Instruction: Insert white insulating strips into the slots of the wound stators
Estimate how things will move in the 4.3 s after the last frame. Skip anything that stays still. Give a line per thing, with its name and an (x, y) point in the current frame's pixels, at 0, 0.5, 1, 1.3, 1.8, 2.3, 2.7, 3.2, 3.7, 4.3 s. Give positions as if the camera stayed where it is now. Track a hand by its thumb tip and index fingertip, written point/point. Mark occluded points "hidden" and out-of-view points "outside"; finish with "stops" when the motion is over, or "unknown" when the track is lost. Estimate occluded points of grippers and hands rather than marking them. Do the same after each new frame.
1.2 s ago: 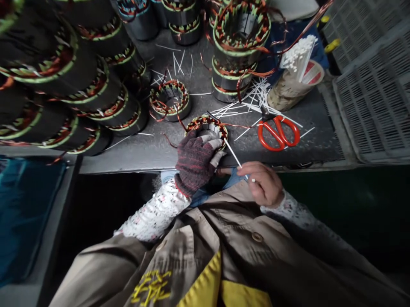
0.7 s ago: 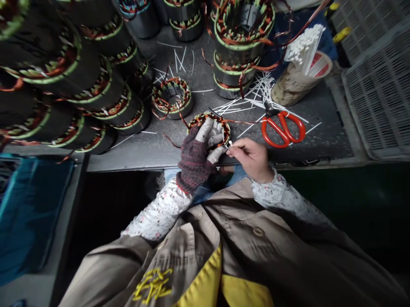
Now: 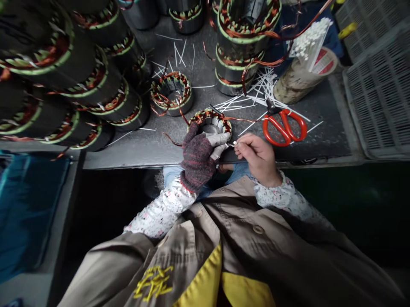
copper-wound stator: (209, 131) (209, 133) (209, 133) (208, 132) (220, 133) (221, 130) (224, 131) (213, 133) stops
white insulating strip: (234, 145) (232, 146) (229, 148) (236, 150) (242, 118) (259, 120) (247, 96) stops
white insulating strip: hidden hidden hidden hidden hidden hidden hidden (251, 139) (231, 147) (232, 148)
left hand: (226, 144)/(229, 135) (223, 144)/(229, 138) (224, 148)/(228, 139) (225, 146)/(225, 130) (240, 157)/(231, 128) (221, 142)/(213, 144) (218, 156)/(224, 150) (226, 150)/(223, 145) (225, 147)/(223, 120) (226, 148)/(231, 142)
right hand: (237, 144)/(236, 152) (233, 144)/(237, 154) (225, 147)/(234, 156) (249, 158)/(243, 171) (232, 124)/(230, 131) (222, 151)/(226, 151) (303, 65)/(306, 69) (261, 166)/(255, 168) (233, 148)/(232, 155) (228, 144)/(233, 152)

